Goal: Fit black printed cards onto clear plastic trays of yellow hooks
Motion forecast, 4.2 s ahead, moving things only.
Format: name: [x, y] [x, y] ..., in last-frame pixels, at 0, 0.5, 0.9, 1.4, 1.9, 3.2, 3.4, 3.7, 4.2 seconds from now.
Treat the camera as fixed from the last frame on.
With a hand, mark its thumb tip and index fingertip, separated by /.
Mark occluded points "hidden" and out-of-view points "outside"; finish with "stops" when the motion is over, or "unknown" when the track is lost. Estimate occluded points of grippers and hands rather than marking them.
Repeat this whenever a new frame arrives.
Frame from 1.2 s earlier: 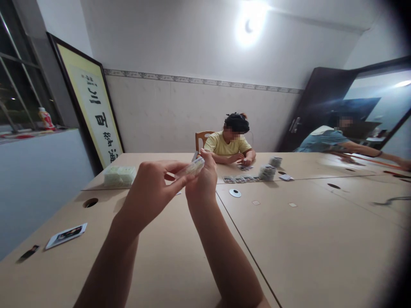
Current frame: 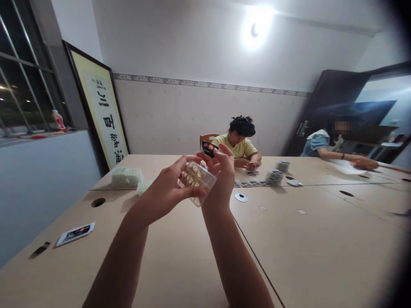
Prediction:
clear plastic tray of yellow hooks: [197, 182] [179, 164] [177, 156] [177, 157] [177, 164] [179, 168] stops
black printed card: [211, 150] [207, 154] [204, 152] [187, 155] [184, 158] stops
left hand: [209, 189]/[204, 164] [182, 156]/[175, 148] [181, 160]/[170, 145] [177, 155]/[172, 142] [177, 156]/[179, 146] [174, 155]/[180, 148] stops
right hand: [217, 149]/[223, 146] [199, 150]/[215, 137] [199, 149]/[237, 133] [187, 157]/[230, 135] [186, 159]/[221, 138] [188, 160]/[218, 149] [187, 160]/[217, 149] [187, 160]/[218, 151] [187, 161]/[222, 152]

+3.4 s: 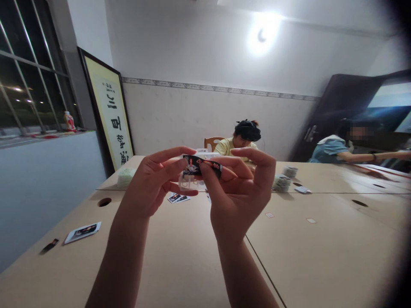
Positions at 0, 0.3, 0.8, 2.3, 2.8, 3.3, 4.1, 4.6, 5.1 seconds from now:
right hand: [203, 165]/[236, 156] [204, 165]/[237, 158] [204, 166]/[241, 158] stops

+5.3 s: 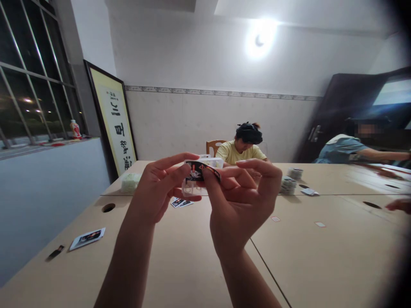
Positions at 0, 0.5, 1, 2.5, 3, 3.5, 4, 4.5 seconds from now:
left hand: [195, 164]/[199, 159] [197, 163]/[199, 159] [196, 164]/[199, 159] [199, 164]/[200, 159] [198, 164]/[200, 159] [199, 164]/[200, 159] [206, 180]/[200, 158] [196, 163]/[196, 157]
right hand: [207, 170]/[239, 167] [207, 171]/[239, 168] [207, 171]/[240, 167] [208, 168]/[239, 165] [207, 169]/[240, 164] [207, 167]/[238, 165] [207, 167]/[237, 165] [204, 168]/[217, 165]

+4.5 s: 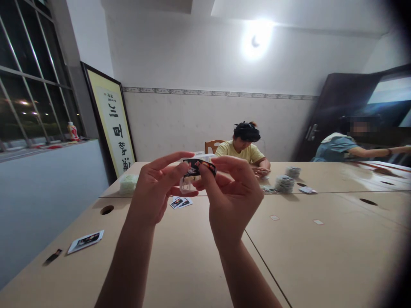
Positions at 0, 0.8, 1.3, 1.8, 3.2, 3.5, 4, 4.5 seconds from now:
clear plastic tray of yellow hooks: [196, 174] [192, 168] [194, 176] [194, 175] [165, 270] outside outside outside
black printed card: [199, 167] [202, 159] [205, 165] [202, 167] outside outside outside outside
left hand: [192, 162]/[193, 156] [183, 154]/[186, 151] [195, 168]/[189, 152] [196, 169]/[189, 153] [172, 269]/[162, 225] outside outside outside
right hand: [201, 167]/[213, 163] [209, 164]/[229, 160] [220, 165]/[216, 161] [218, 169]/[209, 175] unknown

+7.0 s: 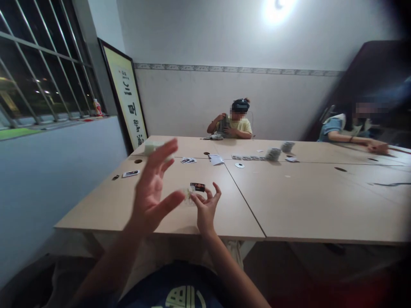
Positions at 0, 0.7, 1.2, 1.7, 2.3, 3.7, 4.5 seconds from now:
clear plastic tray of yellow hooks: [189, 197] [180, 193] [180, 191] [181, 197] stops
black printed card: [198, 187] [197, 185] [202, 175] [182, 195] stops
right hand: [193, 193]/[212, 184] [197, 188]/[210, 183] [201, 174]/[209, 173] [185, 194]/[194, 189] stops

